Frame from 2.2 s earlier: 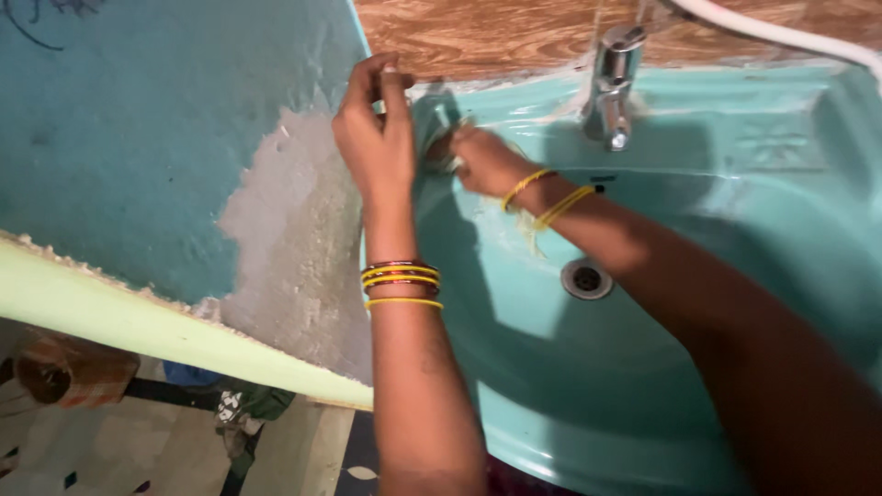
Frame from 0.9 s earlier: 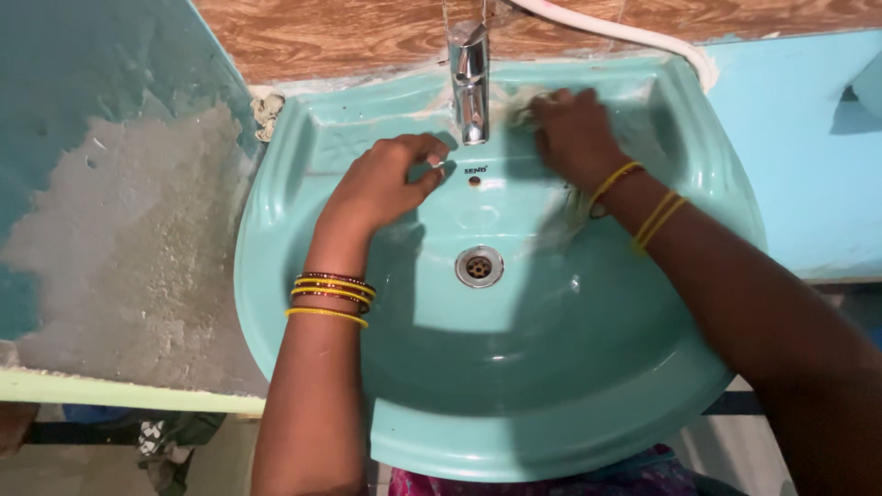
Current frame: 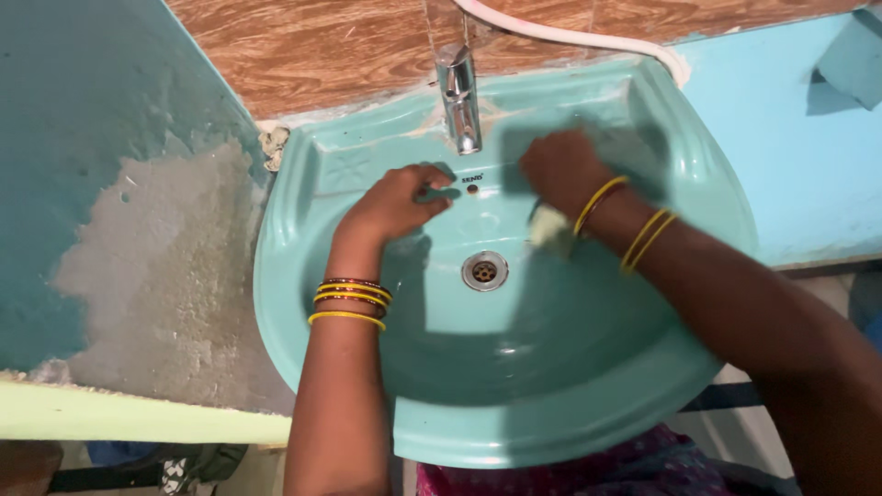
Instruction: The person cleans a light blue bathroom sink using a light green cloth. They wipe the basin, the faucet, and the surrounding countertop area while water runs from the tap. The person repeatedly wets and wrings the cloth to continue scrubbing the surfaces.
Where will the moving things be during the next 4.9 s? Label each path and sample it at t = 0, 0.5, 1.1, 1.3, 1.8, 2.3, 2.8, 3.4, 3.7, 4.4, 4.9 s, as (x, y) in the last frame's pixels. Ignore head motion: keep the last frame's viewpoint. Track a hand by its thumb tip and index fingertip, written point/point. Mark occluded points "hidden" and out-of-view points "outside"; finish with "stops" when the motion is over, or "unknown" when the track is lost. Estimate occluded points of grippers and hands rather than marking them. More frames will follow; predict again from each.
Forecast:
light green cloth: (551, 218) (472, 234) (390, 174) (391, 178) (428, 184) (367, 202) (442, 167) (374, 206) (439, 163) (378, 196) (444, 186)
left hand: (448, 206)/(446, 182) (457, 219)/(445, 213) (393, 151)/(375, 127) (401, 163)/(383, 131) (443, 160)/(440, 134) (339, 169)/(332, 158) (457, 174)/(456, 144) (341, 173)/(331, 159) (446, 168)/(450, 142) (361, 163)/(336, 134) (449, 182)/(458, 146)
right hand: (540, 178)/(544, 176) (473, 195)/(480, 194) (523, 86)/(519, 110) (523, 88)/(517, 111) (525, 84)/(524, 124) (530, 82)/(532, 124) (532, 83)/(533, 125) (527, 91)/(533, 128) (523, 104)/(531, 135) (517, 135)/(524, 141) (519, 142)/(527, 148)

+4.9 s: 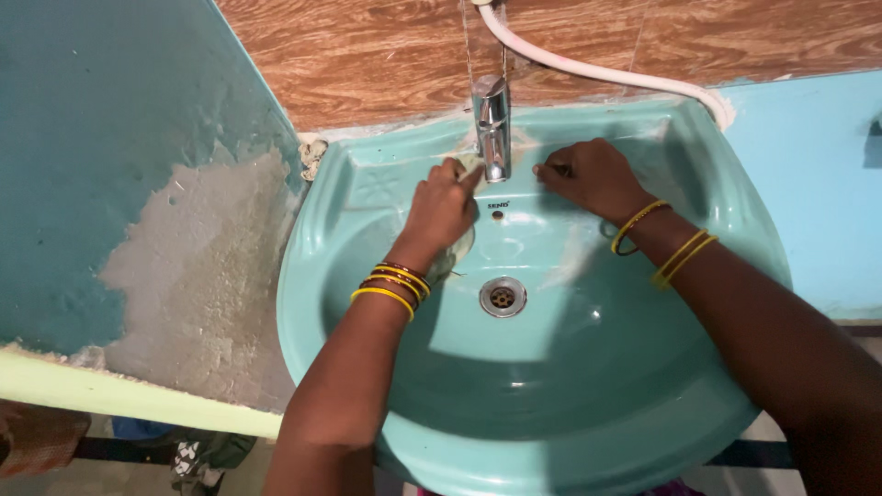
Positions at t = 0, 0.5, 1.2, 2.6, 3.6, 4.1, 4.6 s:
light green cloth: (459, 207) (398, 218) (391, 214) (460, 212) (465, 237) (398, 223) (454, 226)
left hand: (464, 203)/(477, 169) (396, 184)/(381, 148) (362, 178)/(360, 163) (479, 199)/(482, 180) (474, 203)/(476, 189) (388, 179)/(385, 167) (464, 196)/(474, 172)

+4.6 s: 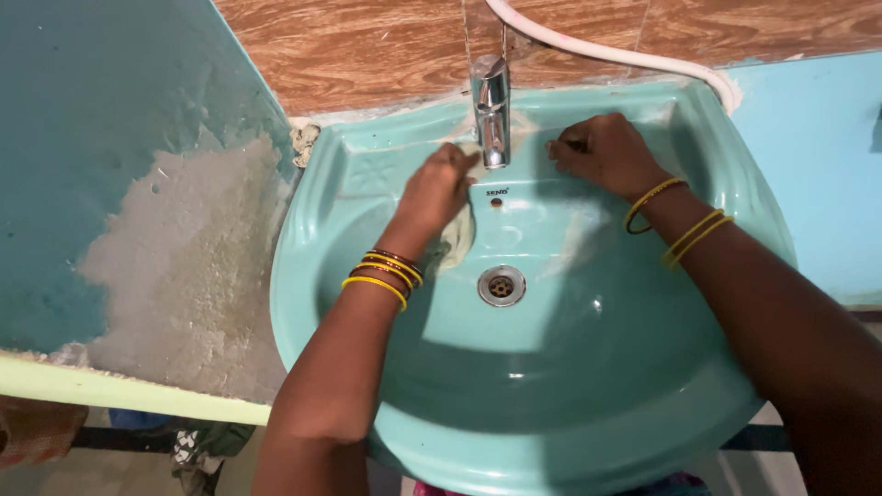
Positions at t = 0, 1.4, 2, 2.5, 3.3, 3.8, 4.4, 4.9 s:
light green cloth: (458, 214) (534, 246) (562, 139) (547, 143) (538, 146) (617, 179) (618, 158) (541, 122)
left hand: (468, 182)/(478, 157) (525, 211)/(531, 192) (461, 137)/(459, 105) (467, 151)/(467, 122) (478, 165)/(477, 137) (475, 168)/(479, 141) (470, 170)/(467, 136) (479, 167)/(475, 135)
right hand: (552, 148)/(557, 154) (552, 219)/(533, 207) (570, 150)/(572, 105) (566, 158)/(536, 147) (555, 163)/(516, 152) (613, 139)/(596, 126) (631, 103)/(617, 87) (557, 143)/(525, 124)

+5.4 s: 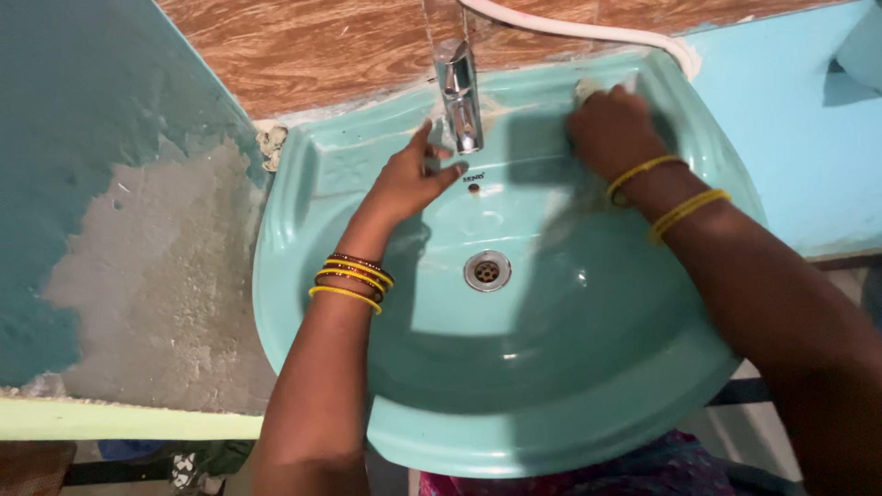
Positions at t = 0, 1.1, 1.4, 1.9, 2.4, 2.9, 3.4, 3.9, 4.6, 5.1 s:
light green cloth: (593, 131) (310, 155) (312, 150) (298, 186) (316, 160) (401, 122) (344, 145) (403, 151) (438, 166) (438, 166)
left hand: (458, 173)/(426, 126) (325, 154)/(296, 133) (320, 146)/(289, 126) (291, 181)/(267, 197) (314, 146)/(300, 155) (445, 149)/(440, 118) (379, 168)/(363, 161) (431, 190)/(423, 167) (472, 218)/(483, 171) (462, 205)/(450, 148)
right hand: (588, 133)/(585, 129) (491, 209)/(481, 198) (497, 210)/(486, 203) (508, 194)/(499, 187) (505, 207)/(498, 198) (505, 211)/(499, 200) (509, 192)/(503, 186) (512, 184)/(506, 178) (533, 117)/(526, 111) (534, 123)/(528, 117)

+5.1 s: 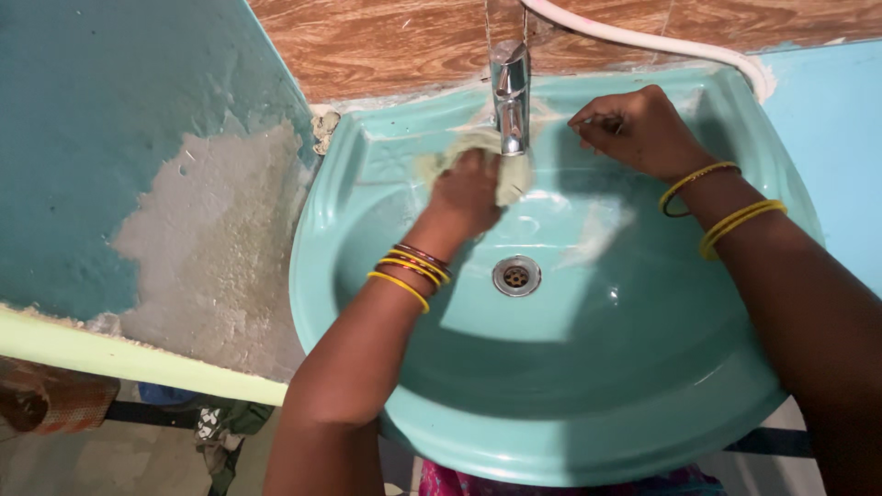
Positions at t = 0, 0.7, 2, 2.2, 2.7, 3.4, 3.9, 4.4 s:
light green cloth: (480, 165) (454, 155) (405, 159) (463, 168) (514, 224) (542, 147) (540, 163) (551, 112)
left hand: (498, 207)/(494, 150) (483, 177)/(472, 138) (416, 165)/(403, 148) (470, 182)/(474, 152) (515, 177)/(532, 172) (476, 138)/(482, 125) (474, 141)/(486, 134) (482, 143)/(489, 132)
right hand: (583, 133)/(577, 127) (571, 153)/(565, 143) (568, 164)/(562, 154) (568, 167)/(560, 157) (545, 195)/(536, 159) (542, 117)/(535, 80) (548, 172)/(553, 160) (550, 109)/(556, 62)

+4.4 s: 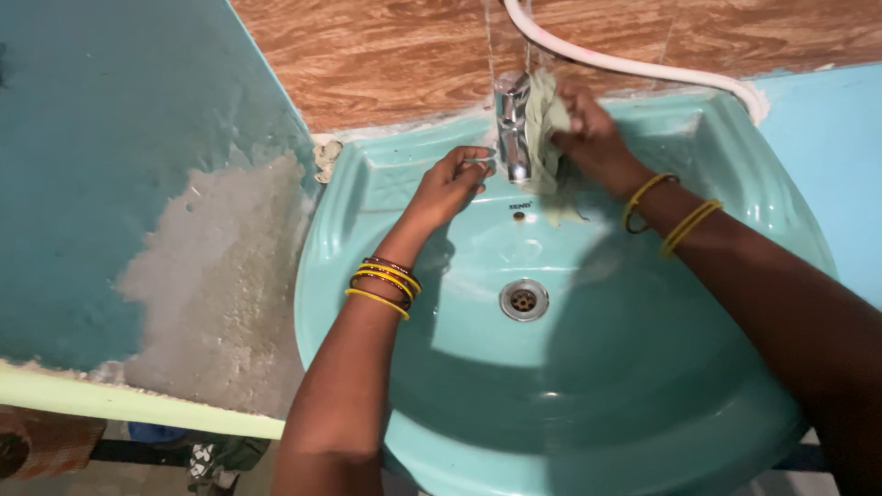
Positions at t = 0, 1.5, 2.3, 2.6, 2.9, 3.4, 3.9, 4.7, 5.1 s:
light green cloth: (547, 135) (531, 126) (527, 250) (440, 173) (481, 169) (487, 182) (496, 181) (588, 145) (573, 177)
left hand: (480, 166)/(486, 155) (460, 168)/(455, 148) (502, 216)/(503, 198) (431, 141)/(432, 137) (461, 148)/(474, 138) (494, 191)/(481, 183) (516, 202)/(506, 191) (536, 177)/(541, 173) (445, 151)/(444, 142)
right hand: (546, 133)/(551, 88) (515, 95)/(495, 74) (563, 139)/(529, 107) (613, 76)/(597, 64) (588, 145)/(572, 131) (591, 151)/(574, 141) (590, 153)/(575, 144) (592, 121)/(597, 90) (570, 178)/(551, 158)

